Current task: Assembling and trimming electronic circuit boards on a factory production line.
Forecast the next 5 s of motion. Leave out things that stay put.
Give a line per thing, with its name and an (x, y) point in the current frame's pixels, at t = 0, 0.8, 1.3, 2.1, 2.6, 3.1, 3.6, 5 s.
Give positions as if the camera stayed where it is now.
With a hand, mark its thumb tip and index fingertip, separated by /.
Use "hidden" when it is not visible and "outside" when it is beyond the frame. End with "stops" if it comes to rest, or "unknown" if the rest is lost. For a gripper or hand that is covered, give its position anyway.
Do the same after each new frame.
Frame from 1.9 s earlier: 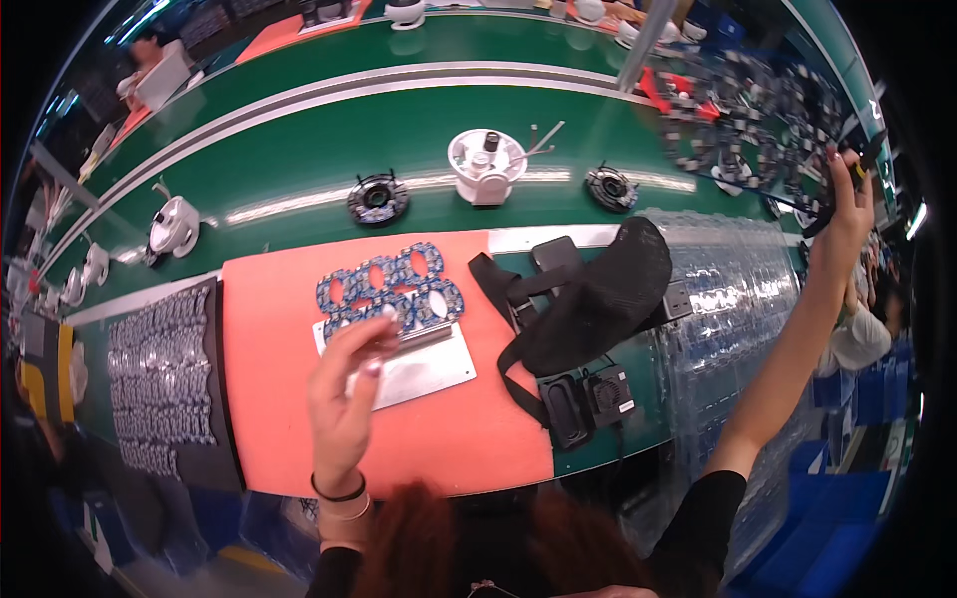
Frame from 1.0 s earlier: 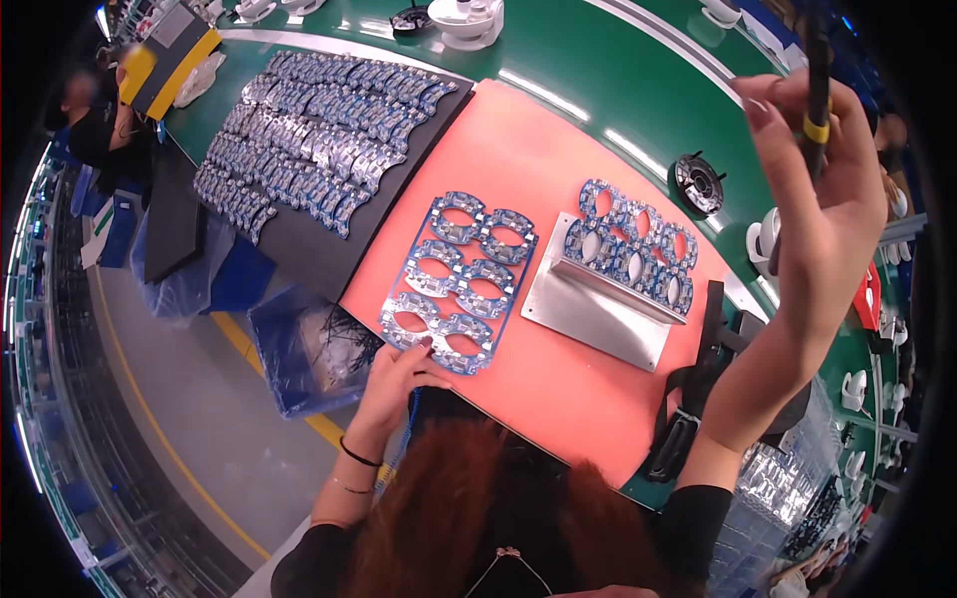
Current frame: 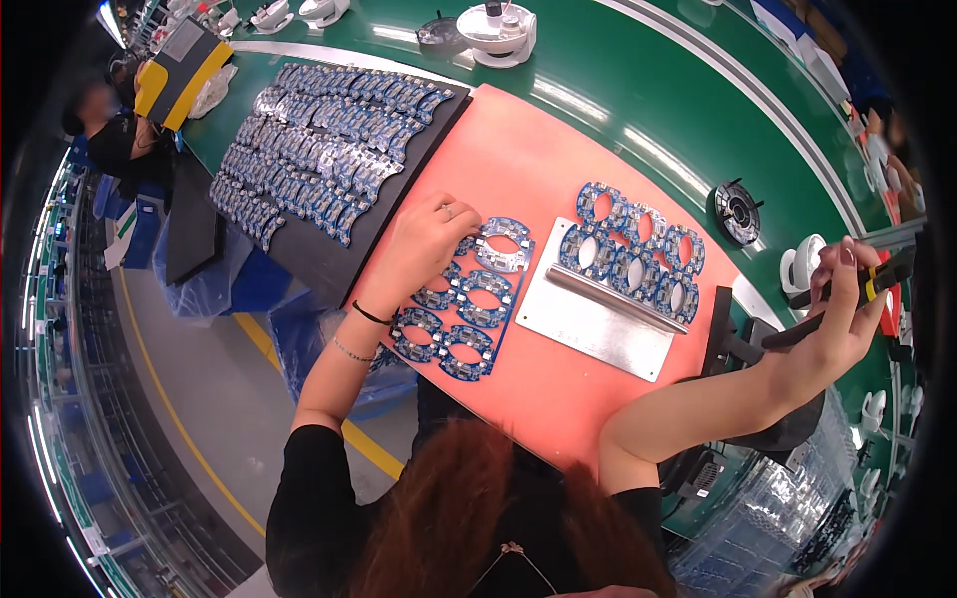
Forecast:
black and yellow cutting pliers: (870, 284) (860, 262) (863, 282) (860, 271) (864, 275) (861, 262) (734, 77) (805, 69)
left hand: (473, 228)/(475, 220) (340, 276)/(338, 259) (431, 225)/(429, 218) (434, 225)/(438, 216) (430, 207)/(431, 196) (273, 315)/(263, 306) (627, 64)/(614, 50) (670, 38)/(656, 24)
right hand: (849, 242)/(850, 238) (842, 230)/(842, 215) (841, 243)/(841, 232) (832, 226)/(835, 222) (836, 231)/(839, 226) (838, 232)/(844, 219) (735, 82)/(735, 59) (801, 68)/(796, 36)

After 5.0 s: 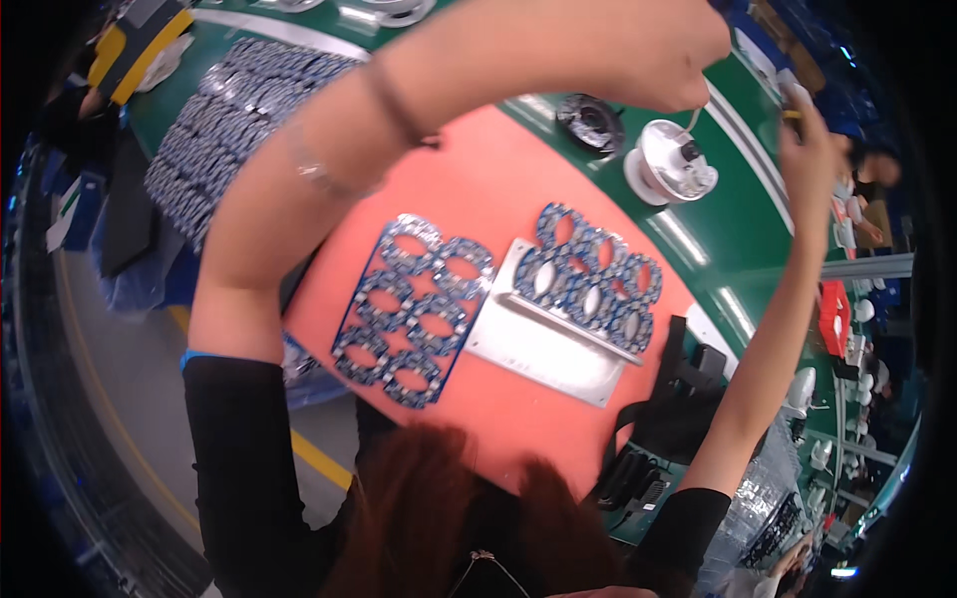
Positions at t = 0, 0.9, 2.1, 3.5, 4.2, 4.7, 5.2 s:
black and yellow cutting pliers: (791, 115) (841, 271) (782, 259) (823, 267) (837, 280) (837, 277) (843, 283)
left hand: (673, 73)/(659, 55) (278, 326)/(264, 255) (404, 258)/(403, 250) (256, 295)/(254, 290) (383, 232)/(384, 219) (392, 229)/(390, 224) (416, 255)/(424, 246)
right hand: (787, 113)/(790, 83) (856, 287)/(852, 222) (801, 244)/(804, 204) (812, 263)/(816, 219) (816, 277)/(827, 237) (811, 273)/(822, 227) (813, 280)/(827, 238)

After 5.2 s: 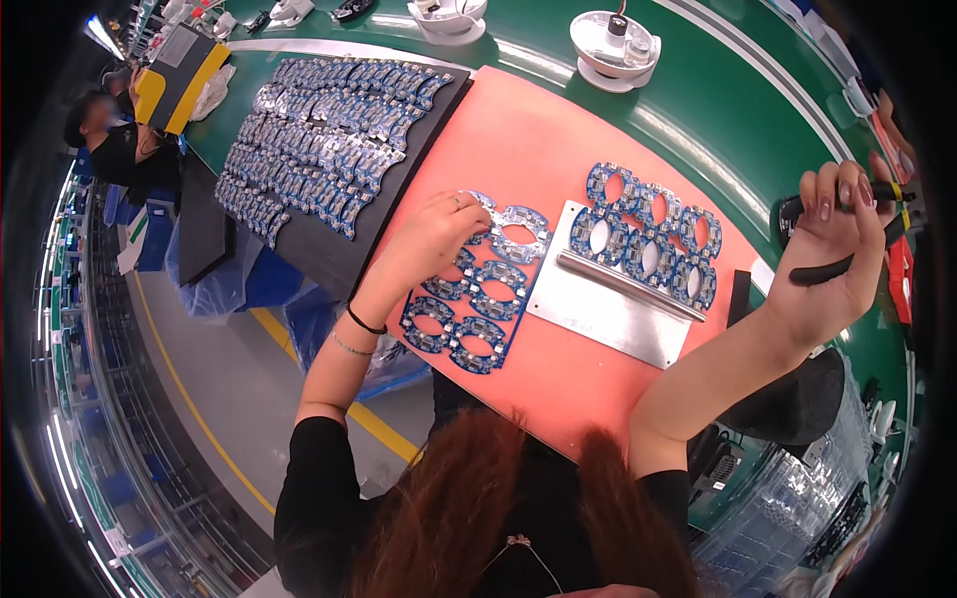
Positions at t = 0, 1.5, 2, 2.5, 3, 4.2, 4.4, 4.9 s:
black and yellow cutting pliers: (894, 206) (908, 226) (913, 235) (915, 259) (917, 287) (907, 204) (895, 149) (827, 166)
left hand: (479, 225)/(486, 216) (490, 230)/(489, 218) (484, 230)/(484, 221) (503, 226)/(506, 216) (526, 235)/(536, 229) (300, 263)/(321, 246) (743, 283)/(722, 247) (789, 166)/(796, 160)
right hand: (864, 205)/(869, 156) (879, 229)/(885, 161) (885, 235)/(887, 168) (893, 255)/(898, 200) (899, 279)/(907, 234) unknown

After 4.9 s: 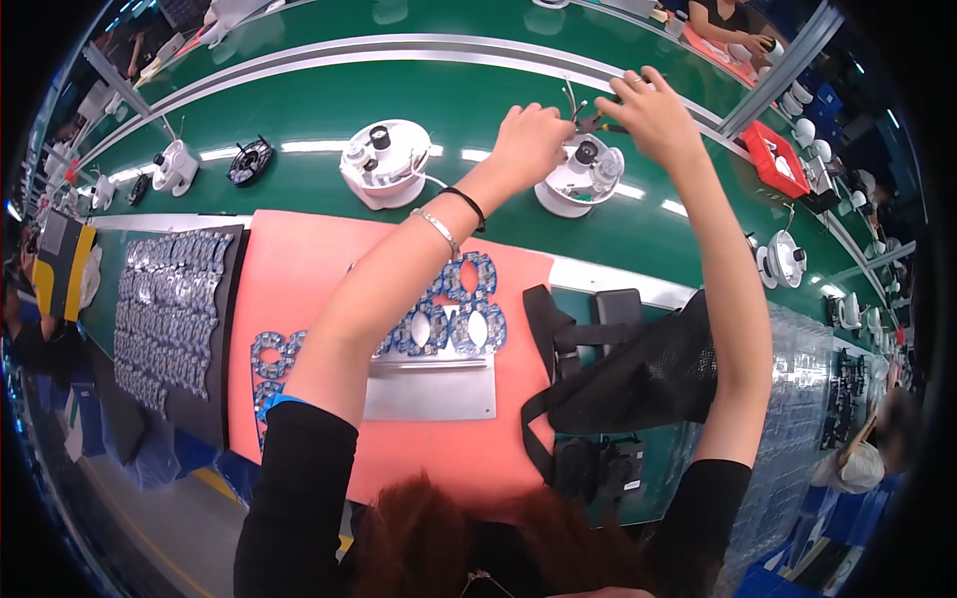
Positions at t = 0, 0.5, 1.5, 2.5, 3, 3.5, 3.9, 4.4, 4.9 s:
black and yellow cutting pliers: (604, 121) (612, 140) (603, 159) (593, 187) (718, 6) (610, 125) (599, 165) stops
left hand: (560, 149)/(566, 139) (579, 143)/(576, 140) (512, 140)/(512, 134) (562, 150)/(550, 148) (221, 516)/(221, 514) (205, 482)/(203, 484) (294, 351)/(290, 342) (292, 343)/(285, 338) (306, 343)/(305, 335)
right hand: (624, 113)/(610, 102) (638, 138)/(618, 129) (634, 173)/(612, 142) (610, 198)/(595, 175) (690, 30)/(703, 6) (554, 143)/(567, 92) (547, 181)/(563, 130) (540, 186)/(555, 128) (551, 188)/(566, 128)

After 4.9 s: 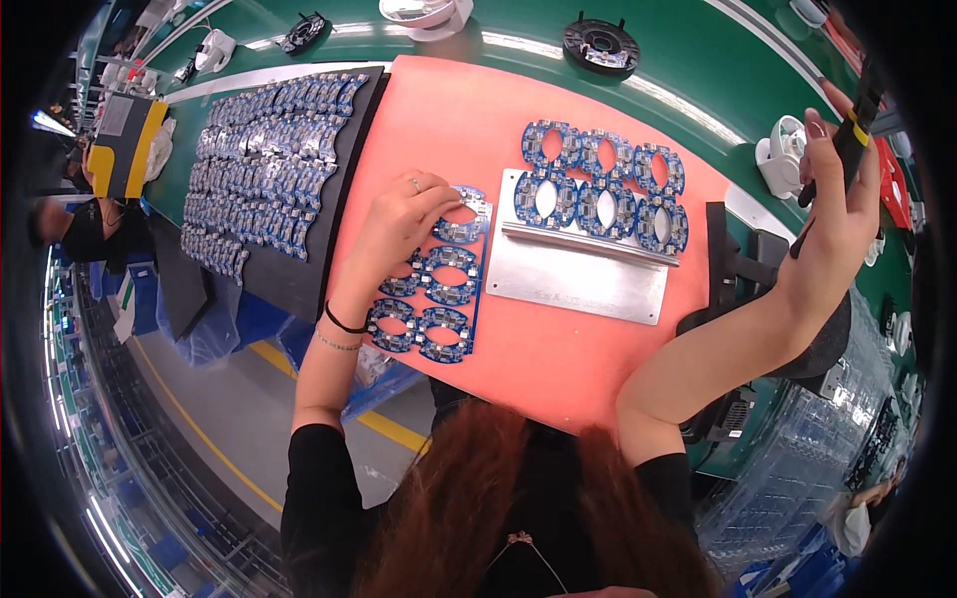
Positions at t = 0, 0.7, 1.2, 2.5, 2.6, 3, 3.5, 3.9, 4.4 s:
black and yellow cutting pliers: (855, 129) (855, 129) (852, 125) (849, 129) (852, 132) (845, 129) (851, 128) (810, 6) (710, 18)
left hand: (451, 203)/(452, 195) (394, 187)/(402, 187) (410, 203)/(424, 209) (481, 225)/(474, 216) (481, 226)/(474, 217) (427, 213)/(424, 207) (286, 351)/(290, 353) (231, 234)/(228, 238) (631, 15)/outside
right hand: (827, 127)/(831, 83) (822, 122)/(827, 89) (819, 119)/(824, 74) (808, 121)/(815, 88) (811, 122)/(818, 89) (807, 121)/(813, 84) (817, 116)/(821, 76) (782, 13)/outside (733, 40)/(714, 3)

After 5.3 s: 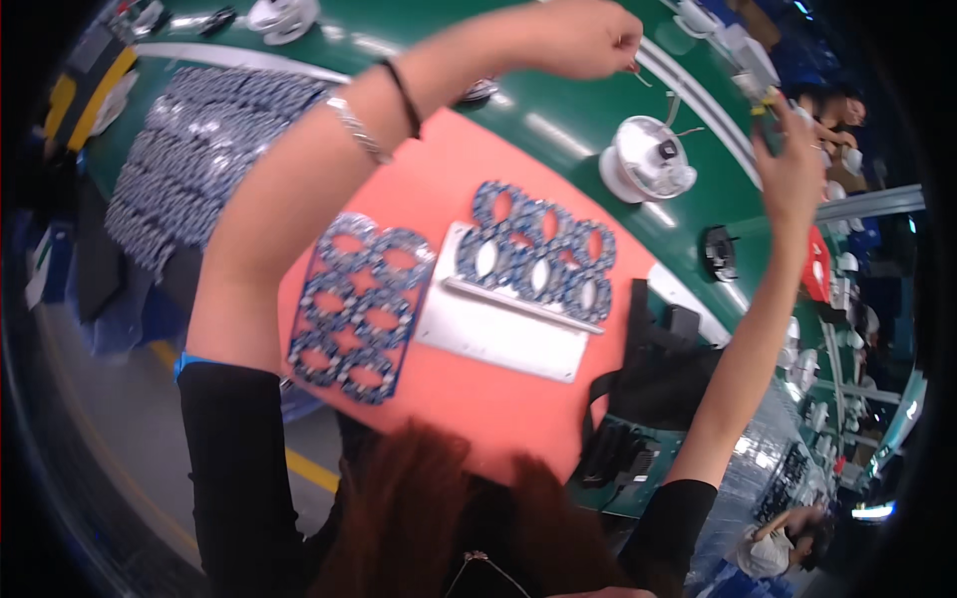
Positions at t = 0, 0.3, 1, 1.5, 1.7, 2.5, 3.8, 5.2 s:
black and yellow cutting pliers: (766, 114) (783, 151) (817, 293) (816, 287) (815, 286) (811, 287) (813, 301) (815, 258)
left hand: (611, 61)/(602, 56) (284, 280)/(275, 269) (348, 309)/(352, 289) (352, 300)/(354, 296) (346, 295)/(350, 293) (350, 325)/(361, 308) (361, 310)/(366, 298) (396, 304)/(390, 301)

